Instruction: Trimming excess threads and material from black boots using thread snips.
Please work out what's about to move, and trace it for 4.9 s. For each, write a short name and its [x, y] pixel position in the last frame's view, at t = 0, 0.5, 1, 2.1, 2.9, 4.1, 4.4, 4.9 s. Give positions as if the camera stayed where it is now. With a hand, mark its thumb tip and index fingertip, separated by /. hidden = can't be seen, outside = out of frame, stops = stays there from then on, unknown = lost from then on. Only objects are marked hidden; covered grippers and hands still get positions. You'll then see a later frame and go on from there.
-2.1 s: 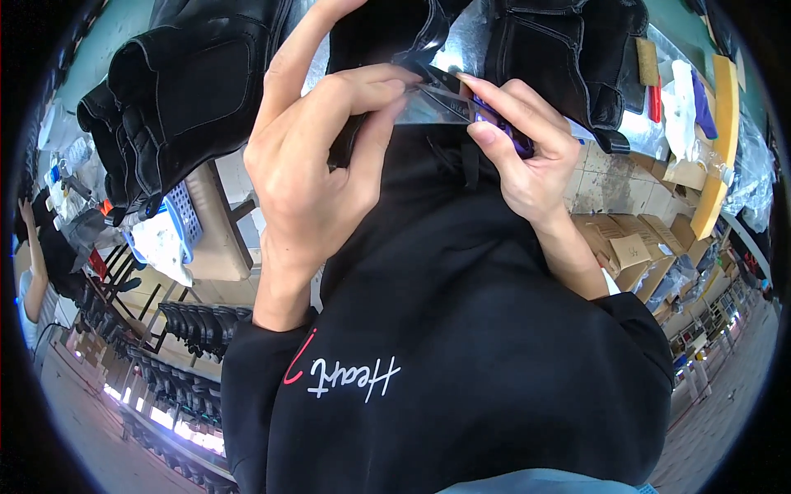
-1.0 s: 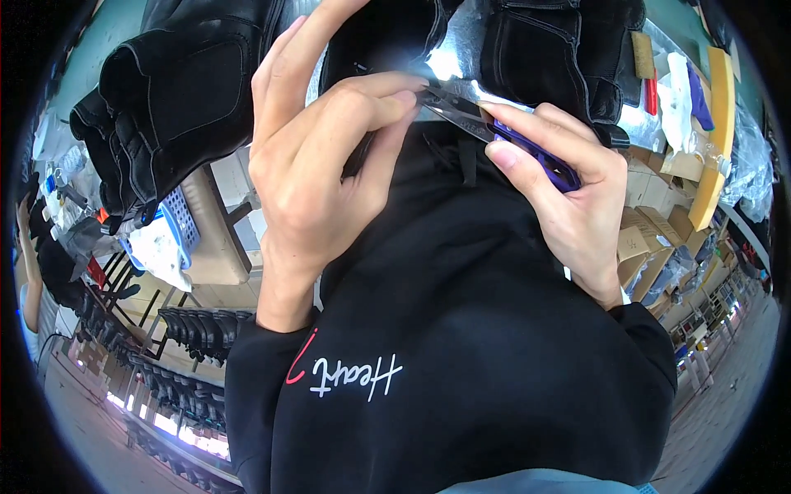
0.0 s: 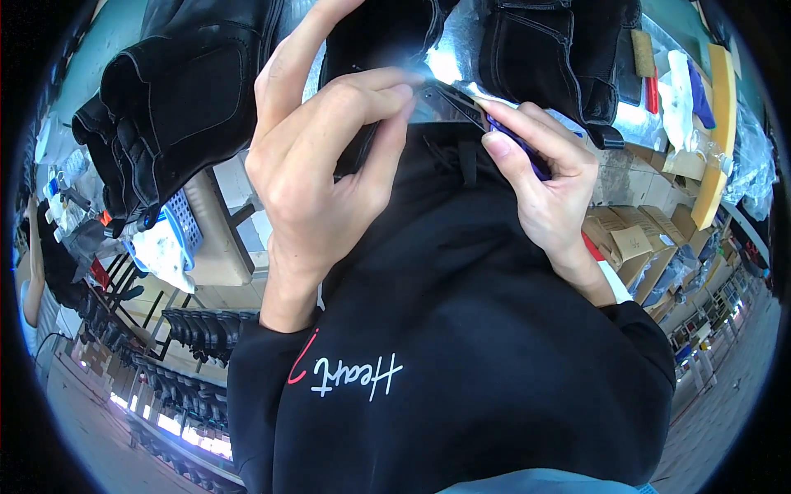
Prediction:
purple thread snips: [489, 121] [493, 126] [498, 130] [508, 137] [507, 137] [506, 135] [504, 114] [497, 58]
black leather boot: [381, 47] [378, 45] [379, 47] [381, 48] hidden [380, 53] [377, 63] [397, 47]
right hand: [483, 142]/[484, 102] [486, 153]/[487, 113] [496, 156]/[493, 113] [502, 157]/[502, 122] [502, 158]/[498, 122] [501, 161]/[496, 128] [480, 146]/[489, 118] [413, 93]/[475, 105]

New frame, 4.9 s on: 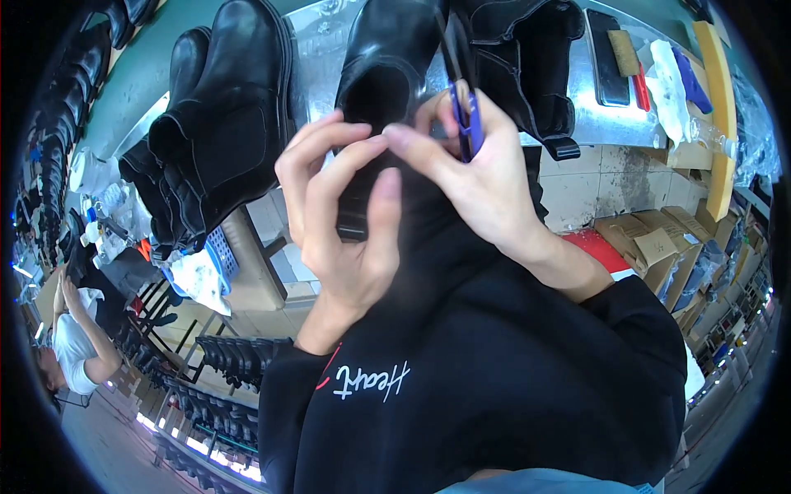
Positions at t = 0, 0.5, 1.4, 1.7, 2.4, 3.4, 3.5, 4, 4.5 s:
purple thread snips: [463, 99] [514, 136] [606, 201] [621, 206] [606, 184] [601, 228] [602, 229] [598, 236] [597, 236]
black leather boot: [381, 105] [411, 144] [478, 270] [481, 276] [475, 269] [477, 280] [477, 280] [485, 280] [484, 281]
left hand: [393, 173]/[381, 140] [424, 89]/[453, 88] [533, 244]/[523, 236] [527, 255]/[522, 246] [537, 230]/[526, 232] [540, 238]/[532, 236] [540, 238]/[532, 236] [537, 244]/[530, 242] [538, 243]/[530, 244]
right hand: [398, 139]/[452, 141] [449, 154]/[486, 161] [552, 239]/[585, 242] [580, 234]/[576, 210] [579, 201]/[570, 202] [596, 244]/[599, 225] [596, 247]/[600, 226] [592, 255]/[595, 229] [591, 256]/[594, 232]

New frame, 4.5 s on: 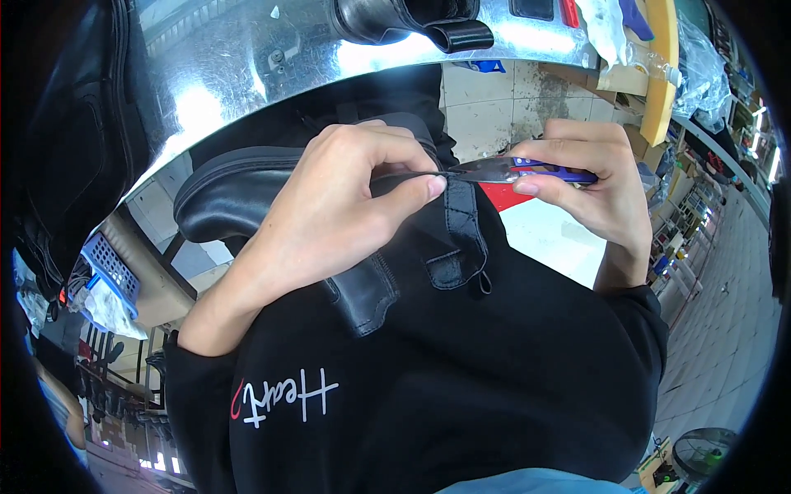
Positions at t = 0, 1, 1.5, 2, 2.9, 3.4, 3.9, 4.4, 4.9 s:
purple thread snips: [523, 168] [537, 168] [526, 170] [540, 157] [522, 191] [524, 128] [539, 116] [538, 144] [534, 180]
black leather boot: [373, 249] [372, 251] [373, 249] [376, 239] [382, 219] [389, 208] [371, 207] [375, 226] [367, 218]
left hand: [440, 188]/[430, 189] [439, 189]/[430, 185] [437, 190]/[429, 186] [434, 180]/[424, 175] [426, 174]/[413, 173] [396, 151]/[384, 156] [421, 145]/[410, 140] [447, 180]/[440, 154] [436, 160]/[428, 149]
right hand: [518, 195]/[518, 163] [529, 192]/[533, 165] [521, 196]/[522, 159] [528, 187]/[529, 155] [527, 218]/[537, 180] [502, 182]/[524, 139] [472, 170]/[518, 158] [493, 174]/[520, 141] [515, 204]/[540, 136]

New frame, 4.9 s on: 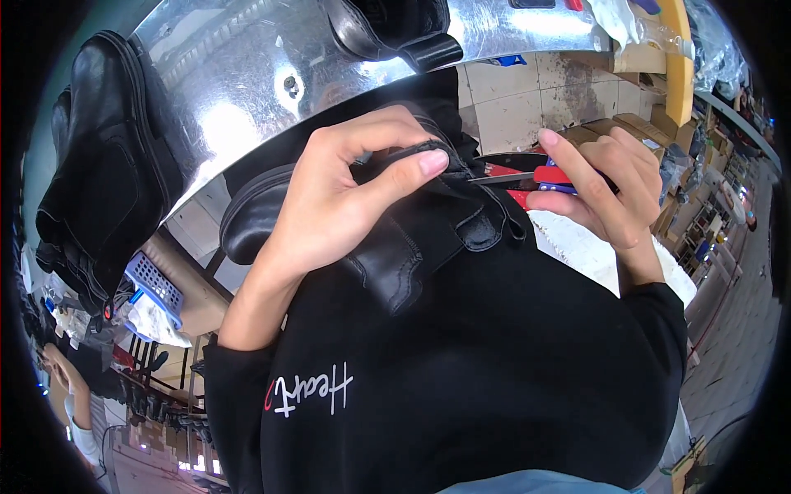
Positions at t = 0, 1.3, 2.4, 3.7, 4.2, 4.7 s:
purple thread snips: [548, 178] [570, 148] [516, 137] [514, 139] [520, 144] [513, 141]
left hand: [445, 168]/[439, 158] [451, 165]/[436, 169] [448, 168]/[433, 161] [452, 179]/[434, 172] stops
right hand: [533, 203]/[547, 133] [542, 200]/[550, 122] [515, 154]/[506, 137] [508, 155]/[514, 148] [516, 158]/[516, 155] [509, 158]/[513, 148]

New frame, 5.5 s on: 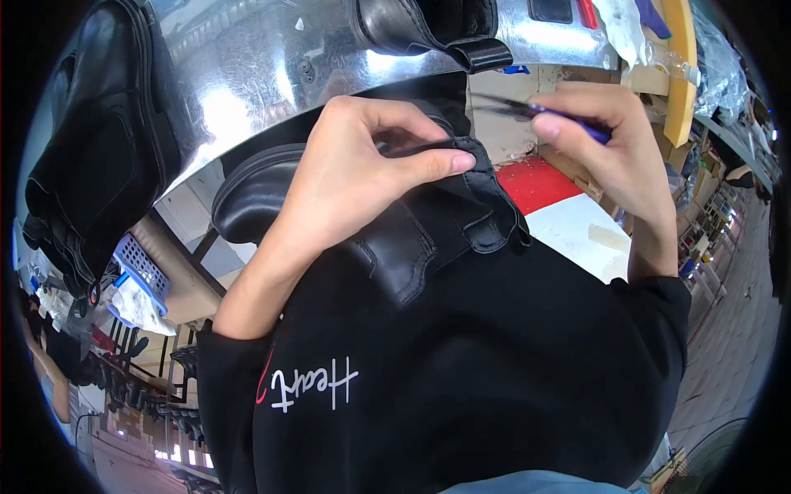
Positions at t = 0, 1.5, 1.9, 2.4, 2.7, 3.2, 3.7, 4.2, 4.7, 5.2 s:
purple thread snips: [539, 114] [510, 113] [545, 124] [530, 128] [527, 126] [533, 129] [530, 127] [522, 128] [527, 128] [539, 128]
black leather boot: [389, 222] [388, 204] [386, 207] stops
left hand: [460, 166]/[446, 157] [456, 148]/[444, 123] [452, 134]/[444, 121] [452, 137]/[449, 122] [451, 138]/[448, 123] [452, 140]/[449, 124] [452, 142]/[450, 127] [451, 141]/[448, 126] [452, 140]/[448, 128] [456, 146]/[450, 132]
right hand: [538, 132]/[533, 122] [483, 139]/[471, 144] [529, 144]/[526, 104] [518, 152]/[531, 116] [518, 149]/[531, 116] [528, 150]/[538, 115] [526, 148]/[537, 115] [516, 153]/[531, 121] [515, 155]/[532, 122] [533, 147]/[544, 115]

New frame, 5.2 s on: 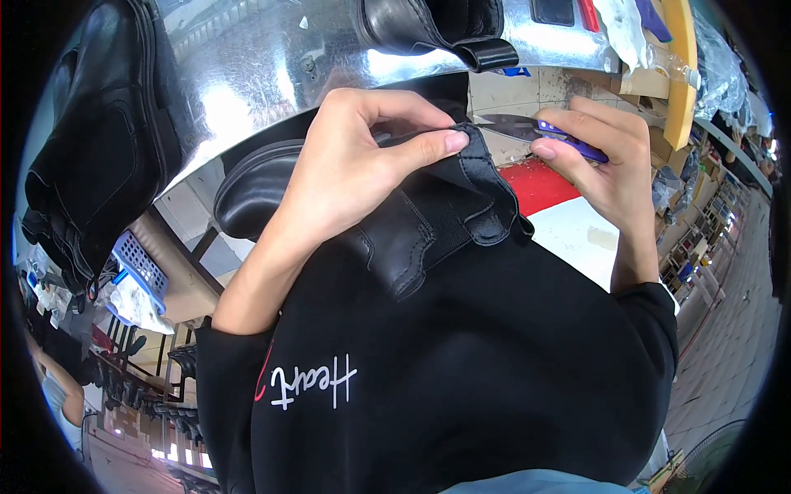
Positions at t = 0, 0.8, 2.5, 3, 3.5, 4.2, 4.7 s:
left hand: [458, 146]/[453, 133] [462, 153]/[454, 144] [462, 152]/[452, 139] [461, 150]/[452, 140] [463, 150]/[454, 140] [457, 148]/[458, 122] [433, 162]/[437, 132]
right hand: [535, 148]/[546, 116] [529, 148]/[537, 136] [528, 143]/[534, 134] [529, 144]/[538, 133] [529, 147]/[540, 134] [543, 149]/[543, 121] [472, 186]/[493, 166]

